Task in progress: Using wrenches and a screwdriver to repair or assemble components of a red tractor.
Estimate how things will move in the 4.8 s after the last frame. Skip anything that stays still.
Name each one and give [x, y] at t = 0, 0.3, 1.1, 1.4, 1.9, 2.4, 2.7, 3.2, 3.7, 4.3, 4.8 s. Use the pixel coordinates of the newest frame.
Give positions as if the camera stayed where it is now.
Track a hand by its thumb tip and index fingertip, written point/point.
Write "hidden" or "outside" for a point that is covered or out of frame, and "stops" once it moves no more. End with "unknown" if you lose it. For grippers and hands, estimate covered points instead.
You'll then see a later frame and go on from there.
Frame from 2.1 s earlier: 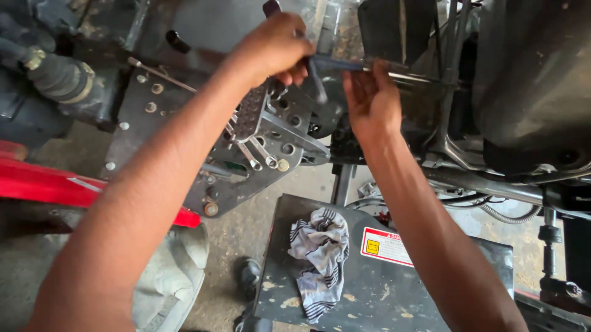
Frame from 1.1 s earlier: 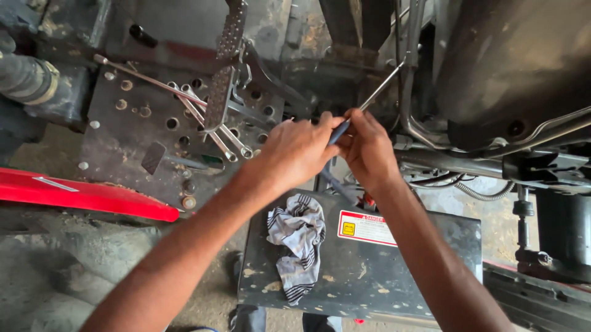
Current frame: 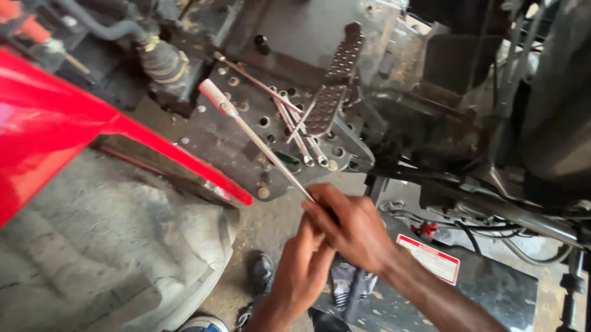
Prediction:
T-handle socket wrench with dark blue grip: [291, 180] [285, 143] [268, 125] stops
left hand: [336, 238]/[322, 202] [299, 228]/[288, 196] [394, 218]/[401, 213] [470, 166]/[481, 159] [504, 157]/[515, 136] [538, 165]/[552, 148] [541, 167]/[558, 151] [539, 165]/[553, 153] [521, 164]/[531, 154] [527, 161]/[533, 152] [516, 157]/[516, 151]
right hand: [312, 203]/[311, 187] [291, 161]/[292, 149] [372, 201]/[372, 178] [508, 188]/[511, 177] [517, 184]/[509, 175] [524, 182]/[512, 177] [520, 180]/[509, 175] [512, 181]/[502, 175] stops

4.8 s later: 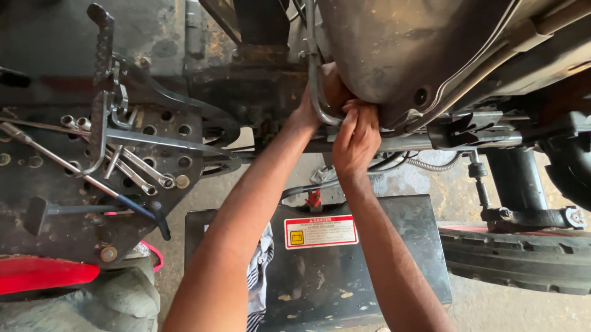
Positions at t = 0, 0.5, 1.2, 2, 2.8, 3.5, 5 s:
small metal bolt: hidden hidden hidden hidden [262, 163] [154, 247] hidden
left hand: [361, 77]/[360, 71] [365, 78]/[362, 72] [359, 73]/[356, 66] [355, 75]/[356, 70] [255, 170]/[265, 158] [152, 261]/[160, 250] [170, 224]/[154, 217]
right hand: [354, 112]/[347, 111] [357, 111]/[350, 109] [355, 113]/[348, 110] [353, 114]/[346, 111] [328, 145]/[326, 136] [163, 256]/[157, 243] [114, 192]/[109, 185]

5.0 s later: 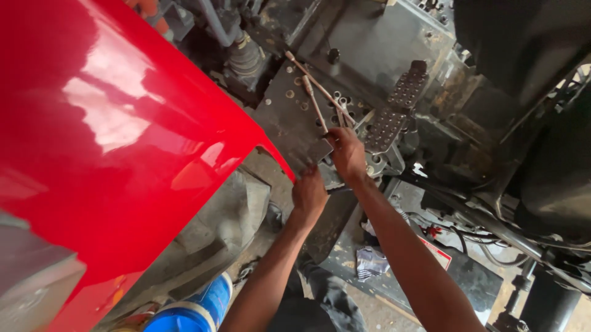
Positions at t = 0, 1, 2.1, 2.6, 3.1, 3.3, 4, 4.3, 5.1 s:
silver ring spanner: [348, 118] hidden hidden hidden hidden hidden hidden [376, 166] [379, 197]
left hand: [321, 181]/[316, 167] [293, 95]/[286, 92] [314, 128]/[308, 121] [308, 124]/[305, 121] [346, 159]/[352, 155] [357, 205]/[362, 202] [358, 195]/[360, 187] [366, 173]/[367, 164] [374, 173]/[367, 184]
right hand: [329, 139]/[330, 132] [316, 113]/[316, 107] [318, 141]/[318, 139] [318, 142]/[318, 138] [391, 182]/[382, 179] [385, 215]/[381, 209] [365, 168]/[367, 173] [386, 187]/[377, 191] [388, 187]/[395, 174]

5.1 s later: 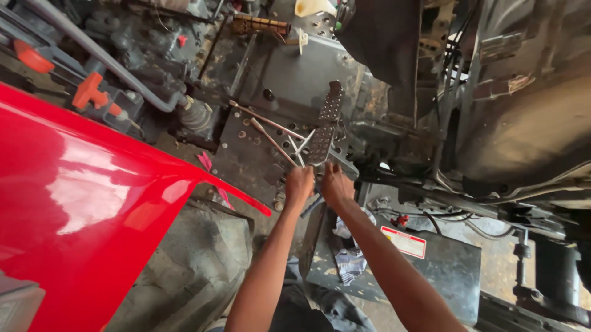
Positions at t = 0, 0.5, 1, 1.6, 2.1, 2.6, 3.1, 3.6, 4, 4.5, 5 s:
silver ring spanner: [312, 185] [315, 201] [429, 238] [464, 248] [493, 264] [545, 231] [547, 194] [581, 238] [519, 193] [583, 276] outside
left hand: [312, 168]/[312, 179] [317, 231]/[326, 238] [393, 279]/[402, 272] [403, 270]/[409, 266] [543, 221]/[549, 211] outside outside outside outside outside outside
right hand: [327, 175]/[329, 162] [330, 187]/[326, 178] [428, 251]/[418, 230] [478, 260]/[468, 234] [485, 267]/[478, 239] [530, 232]/[498, 216] [523, 210]/[503, 213] outside/[580, 267] [489, 204]/[465, 211] outside outside

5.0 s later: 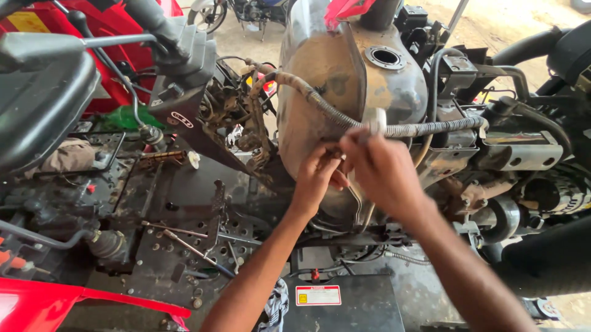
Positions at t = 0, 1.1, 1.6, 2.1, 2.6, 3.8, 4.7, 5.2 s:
silver ring spanner: [358, 138] [361, 187] [331, 208] [354, 204] [375, 140] [341, 204] [331, 206] [367, 172]
right hand: [348, 148]/[348, 146] [342, 182]/[343, 173] [328, 222]/[332, 214] [339, 200]/[340, 194] [347, 161]/[351, 169] [345, 208]/[342, 203] [341, 217]/[333, 211] [341, 178]/[342, 179]

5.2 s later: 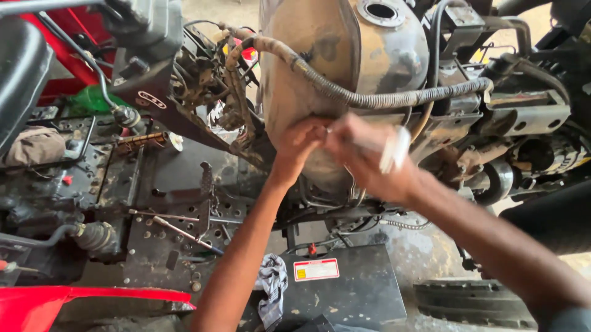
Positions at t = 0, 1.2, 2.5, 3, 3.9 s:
silver ring spanner: [362, 143] [360, 189] [325, 179] [355, 153] [421, 128]
right hand: [334, 151]/[335, 152] [339, 181]/[336, 173] [328, 185]/[321, 181] [324, 153]/[326, 146] [362, 134]/[357, 144]

